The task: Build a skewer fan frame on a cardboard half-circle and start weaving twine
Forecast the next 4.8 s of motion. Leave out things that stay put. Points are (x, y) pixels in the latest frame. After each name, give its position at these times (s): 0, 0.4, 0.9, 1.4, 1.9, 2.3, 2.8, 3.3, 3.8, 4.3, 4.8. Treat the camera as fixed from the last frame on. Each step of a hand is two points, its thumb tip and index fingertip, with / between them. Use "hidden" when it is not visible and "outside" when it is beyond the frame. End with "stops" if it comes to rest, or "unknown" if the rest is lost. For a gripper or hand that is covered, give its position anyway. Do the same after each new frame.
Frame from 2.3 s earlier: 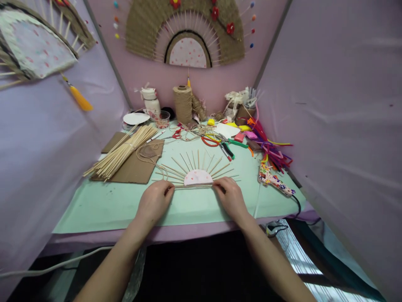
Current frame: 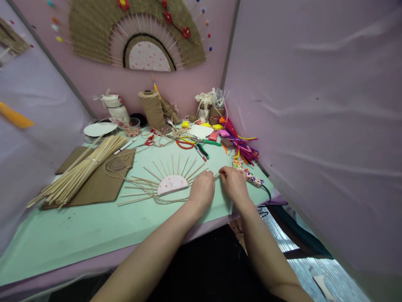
length of jute twine: (160, 200) (154, 205) (135, 211) (130, 213) (127, 215) (134, 210) (122, 211) (116, 202) stops
left hand: (211, 176)/(212, 179) (202, 179)/(204, 183) (178, 195)/(180, 197) (171, 199)/(173, 201) (170, 202)/(172, 206) (177, 201)/(178, 204) (163, 203)/(163, 205) (153, 195)/(154, 198) (155, 188)/(156, 191) stops
right hand: (222, 172)/(219, 174) (220, 173)/(214, 172) (203, 183)/(201, 184) (198, 186)/(195, 184) (185, 191)/(182, 195) (184, 195)/(182, 194) (186, 191)/(184, 194) (184, 191)/(182, 194) (183, 192)/(181, 194) (184, 194)/(179, 196) (181, 190)/(178, 193)

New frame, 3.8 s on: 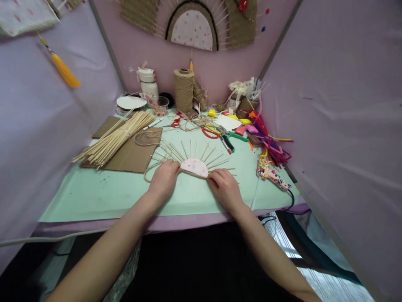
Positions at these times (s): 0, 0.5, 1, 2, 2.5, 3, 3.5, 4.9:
skewer fan frame with dotted half-circle: (195, 166) (195, 166) (195, 165) (196, 165) (196, 165) (190, 164) (190, 165) (190, 177)
length of jute twine: (146, 171) (146, 171) (147, 171) (149, 170) (149, 171) (150, 170) (163, 147) (180, 155)
left hand: (181, 168)/(180, 171) (180, 167)/(181, 171) (181, 166)/(181, 171) (184, 168)/(183, 173) (183, 168)/(183, 172) (181, 167)/(182, 170) (178, 161)/(179, 164) (179, 182)/(181, 178)
right hand: (209, 177)/(206, 179) (209, 179)/(203, 181) (207, 175)/(203, 178) (210, 176)/(206, 178) (207, 173)/(203, 168) (192, 171)/(189, 163) (193, 172)/(189, 164) (188, 185)/(182, 176)

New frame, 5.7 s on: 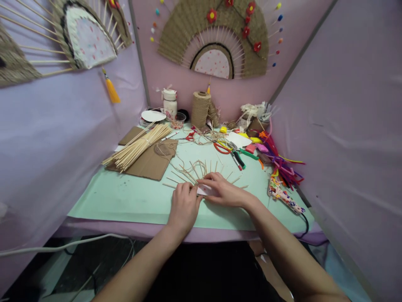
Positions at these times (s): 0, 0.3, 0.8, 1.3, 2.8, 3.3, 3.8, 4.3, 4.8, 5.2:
skewer fan frame with dotted half-circle: (204, 188) (210, 188) (211, 189) (211, 188) (212, 188) (209, 188) (211, 187) (214, 188) (215, 187) (217, 187)
length of jute twine: (197, 166) (188, 169) (195, 156) (226, 166) (241, 168) (241, 172) (242, 171) (250, 172) (250, 179) (250, 181)
left hand: (201, 195)/(199, 188) (199, 195)/(198, 189) (198, 195)/(197, 190) (200, 194)/(197, 190) (199, 194)/(198, 187) (200, 193)/(202, 184) (207, 193)/(208, 184) (208, 193)/(207, 182) (209, 193)/(207, 182) (211, 193)/(211, 178)
right hand: (206, 195)/(196, 182) (196, 172)/(188, 163) (182, 128)/(185, 129) (251, 142)/(255, 140) (219, 179)/(214, 185) (216, 187)/(215, 185) (218, 186)/(215, 185) (229, 190)/(225, 193) (233, 199)/(230, 202) (232, 199)/(230, 203)

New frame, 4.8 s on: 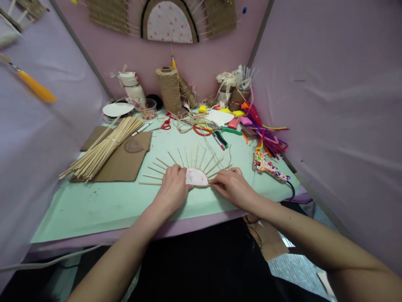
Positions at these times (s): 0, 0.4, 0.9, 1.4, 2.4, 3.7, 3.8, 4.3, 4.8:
skewer fan frame with dotted half-circle: (195, 175) (197, 175) (198, 175) (199, 176) (202, 177) (199, 171) (198, 170) (193, 169) (186, 155)
length of jute twine: (229, 159) (230, 161) (230, 162) (230, 162) (230, 163) (210, 155) (211, 154) (218, 156) (203, 166)
left hand: (190, 183)/(187, 172) (191, 183)/(190, 167) (192, 182)/(194, 172) (202, 183)/(199, 164) (205, 183)/(204, 167) (203, 180)/(203, 169) (203, 179)/(202, 169) (199, 177)/(198, 170) (187, 163)/(189, 150)
right hand: (215, 184)/(212, 188) (213, 184)/(212, 188) (210, 182)/(215, 188) (212, 183)/(215, 190) (214, 183)/(209, 181) (211, 179)/(208, 180) (214, 179)/(211, 180) (226, 168)/(227, 173) (211, 177)/(210, 179)

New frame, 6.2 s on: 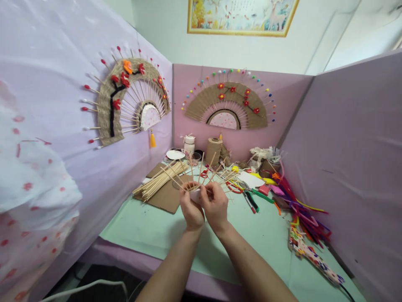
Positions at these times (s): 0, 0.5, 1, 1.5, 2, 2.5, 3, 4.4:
skewer fan frame with dotted half-circle: (197, 192) (195, 195) (193, 195) (200, 184) (203, 174) (203, 176) (202, 176) hidden
length of jute twine: (225, 182) (212, 180) (215, 182) (217, 185) (220, 183) (225, 182) (224, 183) (212, 198)
left hand: (188, 190)/(191, 185) (179, 188)/(185, 188) (176, 184)/(181, 187) (181, 175)/(187, 175) (184, 168)/(187, 168) (213, 178)/(213, 176) (210, 174)/(214, 176) unknown
right hand: (204, 186)/(203, 193) (207, 186)/(208, 192) (207, 195)/(202, 193) (215, 190)/(215, 192) (215, 188)/(214, 182) (220, 188)/(218, 183) (219, 189)/(217, 188) (230, 200)/(226, 195)

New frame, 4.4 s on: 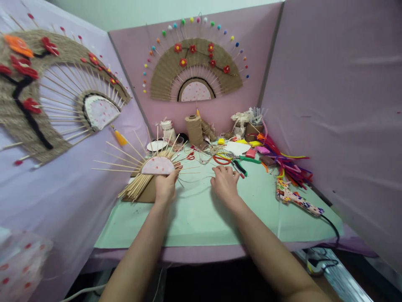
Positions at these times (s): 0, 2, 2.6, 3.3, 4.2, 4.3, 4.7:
skewer fan frame with dotted half-circle: hidden (180, 142) (186, 126) (218, 93) (197, 155) (198, 164) (170, 158)
length of jute twine: (198, 179) (215, 166) (217, 151) (240, 138) (211, 182) (211, 183) (207, 182)
right hand: (215, 175)/(211, 172) (245, 172)/(237, 178) (248, 168)/(243, 175) (278, 148)/(270, 151) (282, 151)/(282, 156) (284, 150)/(283, 154) (272, 143)/(274, 147)

